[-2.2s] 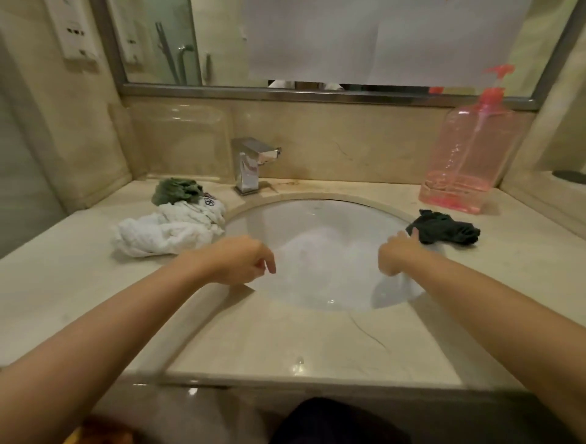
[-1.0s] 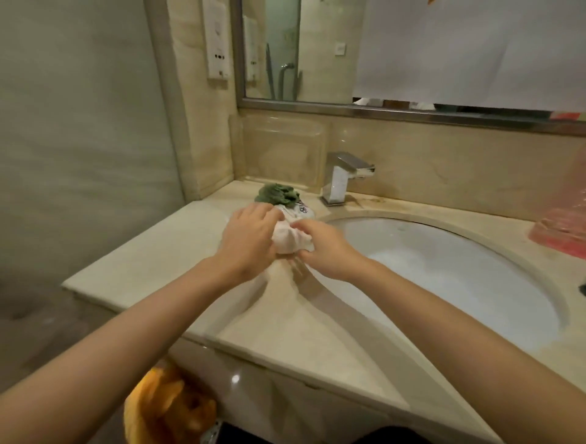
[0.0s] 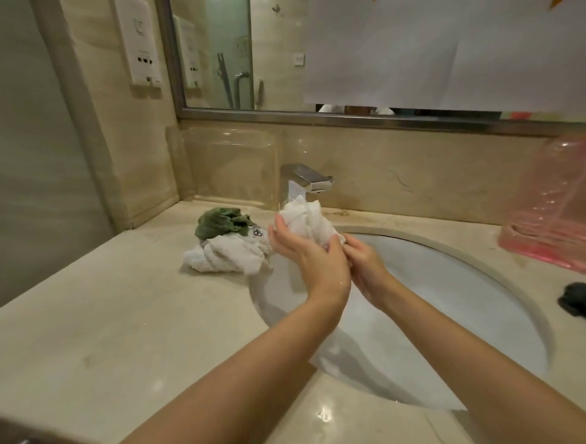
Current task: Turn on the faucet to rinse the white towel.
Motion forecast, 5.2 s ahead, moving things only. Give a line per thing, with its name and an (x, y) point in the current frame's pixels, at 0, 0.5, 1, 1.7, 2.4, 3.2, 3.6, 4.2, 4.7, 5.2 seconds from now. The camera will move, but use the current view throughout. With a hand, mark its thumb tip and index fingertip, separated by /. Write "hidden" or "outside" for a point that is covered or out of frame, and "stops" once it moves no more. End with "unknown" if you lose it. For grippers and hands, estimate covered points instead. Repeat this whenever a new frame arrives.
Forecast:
white towel with purple flower: (309, 224) (309, 238) (314, 239) (316, 253) (304, 255) (316, 271) stops
left hand: (333, 237)/(279, 213) (324, 234)/(293, 217) (329, 241)/(297, 216) (291, 226)/(295, 226) (278, 206)/(286, 206) (304, 235)/(314, 246) (311, 228)/(328, 248) (321, 222)/(322, 226) (320, 216)/(322, 228) (307, 232)/(297, 233)
right hand: (329, 246)/(318, 244) (340, 210)/(331, 173) (329, 218)/(319, 225) (344, 243)/(330, 255) (315, 246)/(307, 250) (326, 246)/(327, 237) (338, 243)/(330, 242) (329, 238)/(317, 247) (327, 237)/(313, 245) (352, 244)/(357, 246)

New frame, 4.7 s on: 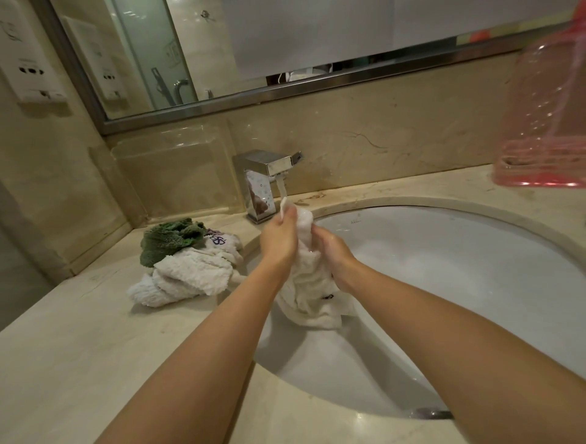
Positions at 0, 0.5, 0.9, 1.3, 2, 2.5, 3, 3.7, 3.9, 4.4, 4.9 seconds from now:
left hand: (290, 203)/(298, 217) (282, 226)/(272, 231) (269, 217)/(271, 228) (305, 246)/(295, 254) (304, 225)/(283, 229) (290, 216)/(287, 225) (270, 198)/(280, 210) (294, 236)/(292, 240) (324, 232)/(305, 254) (291, 233)/(290, 235) (283, 217)/(274, 227)
right hand: (306, 225)/(293, 239) (336, 227)/(343, 227) (321, 223)/(315, 230) (320, 224)/(314, 229) (312, 245)/(319, 250) (330, 234)/(330, 244) (304, 263)/(305, 274) (339, 223)/(329, 228) (333, 223)/(322, 230) (303, 230)/(302, 237) (300, 240)/(295, 246)

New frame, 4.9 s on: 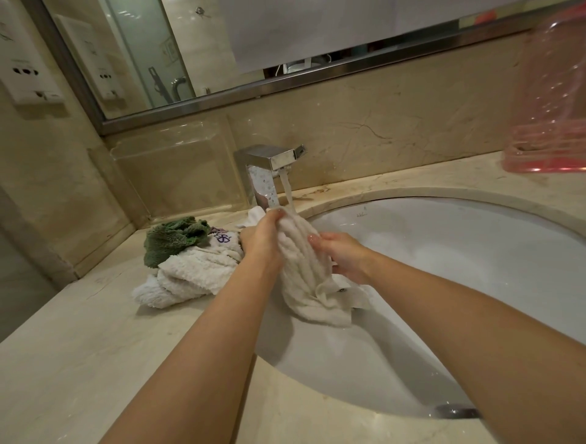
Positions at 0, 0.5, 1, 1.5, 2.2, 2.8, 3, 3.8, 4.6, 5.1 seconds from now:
white towel with purple flower: (304, 267) (311, 269) (312, 270) (307, 267) (339, 264) (321, 262) (321, 266) (318, 260) stops
left hand: (287, 212)/(278, 223) (316, 241)/(286, 229) (310, 231)/(280, 216) (287, 211)/(274, 216) (308, 241)/(308, 273) (283, 224)/(282, 214) (285, 228)/(293, 222) (282, 213)/(289, 227) (286, 221)/(300, 236) (299, 209)/(301, 223)
right hand: (306, 235)/(301, 242) (321, 222)/(311, 231) (320, 236)/(312, 232) (290, 232)/(288, 253) (341, 208)/(335, 220) (308, 209)/(315, 222) (307, 231)/(314, 225) (319, 226)/(315, 222) (330, 218)/(325, 218) (312, 213)/(312, 224)

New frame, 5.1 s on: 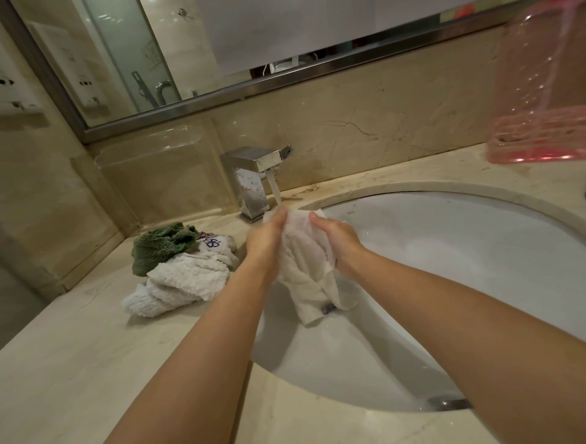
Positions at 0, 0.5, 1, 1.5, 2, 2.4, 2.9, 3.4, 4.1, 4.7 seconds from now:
white towel with purple flower: (307, 262) (301, 254) (303, 257) (296, 260) (290, 254) (302, 263) (307, 264) (294, 261) (278, 252) (287, 256)
left hand: (288, 210)/(291, 223) (264, 203)/(275, 216) (297, 215)/(281, 215) (276, 208)/(279, 206) (264, 194)/(263, 205) (278, 225)/(296, 231) (298, 222)/(305, 238) (303, 223)/(296, 235) (257, 198)/(256, 219) (273, 194)/(270, 215)
right hand: (301, 213)/(302, 224) (301, 221)/(299, 225) (318, 206)/(298, 225) (287, 205)/(275, 217) (302, 205)/(281, 236) (289, 240)/(287, 242) (305, 232)/(294, 240) (292, 229)/(293, 246) (281, 223)/(271, 231) (282, 224)/(276, 233)

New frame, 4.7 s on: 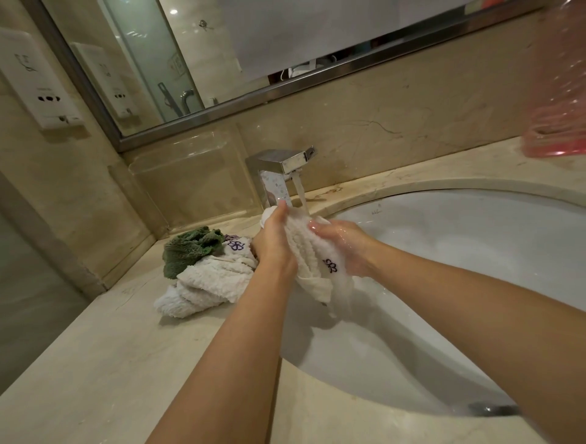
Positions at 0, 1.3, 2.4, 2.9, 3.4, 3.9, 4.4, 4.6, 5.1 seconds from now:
white towel with purple flower: (312, 256) (325, 253) (325, 252) (337, 238) (343, 238) (350, 236) (345, 230) (343, 223) (338, 233)
left hand: (298, 195)/(294, 216) (304, 191)/(306, 210) (296, 193)/(308, 218) (306, 216)/(306, 223) (298, 219)/(311, 220) (303, 235)/(311, 229) (304, 224)/(306, 213) (290, 213)/(304, 201) (284, 211)/(275, 214)
right hand: (308, 225)/(301, 234) (311, 225)/(327, 219) (318, 216)/(336, 215) (363, 202)/(371, 198) (374, 200)/(380, 200) (390, 195)/(396, 195) (389, 188)/(394, 191) (387, 183)/(389, 188) (377, 188)/(379, 191)

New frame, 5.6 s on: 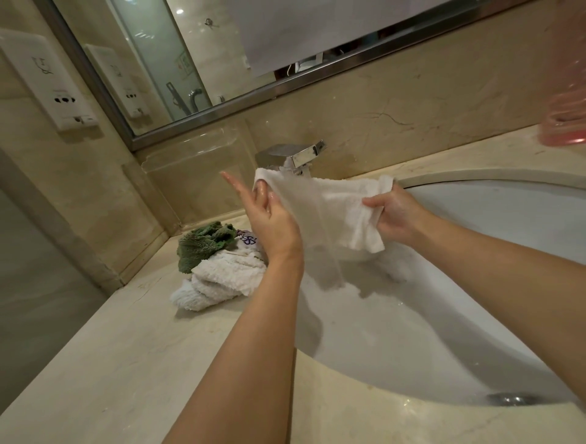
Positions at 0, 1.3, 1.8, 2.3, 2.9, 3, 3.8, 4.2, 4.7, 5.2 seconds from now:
white towel with purple flower: (330, 218) (343, 231) (330, 232) (314, 231) (297, 232) (299, 235) (318, 227) (329, 236) (335, 243) (336, 238)
left hand: (272, 192)/(223, 174) (329, 216)/(320, 223) (274, 200)/(284, 215) (249, 203)/(259, 221) (223, 204)/(232, 202) (225, 204)/(232, 200) (299, 199)/(302, 211) (335, 234)/(305, 221) (316, 213)/(289, 203) (318, 196)/(305, 208)
right hand: (357, 206)/(365, 182) (370, 187)/(378, 182) (360, 190)/(361, 180) (341, 211)/(335, 188) (327, 217)/(315, 201) (328, 218)/(317, 212) (327, 195)/(318, 196) (320, 197)/(315, 208) (354, 209)/(334, 261) (327, 202)/(326, 230)

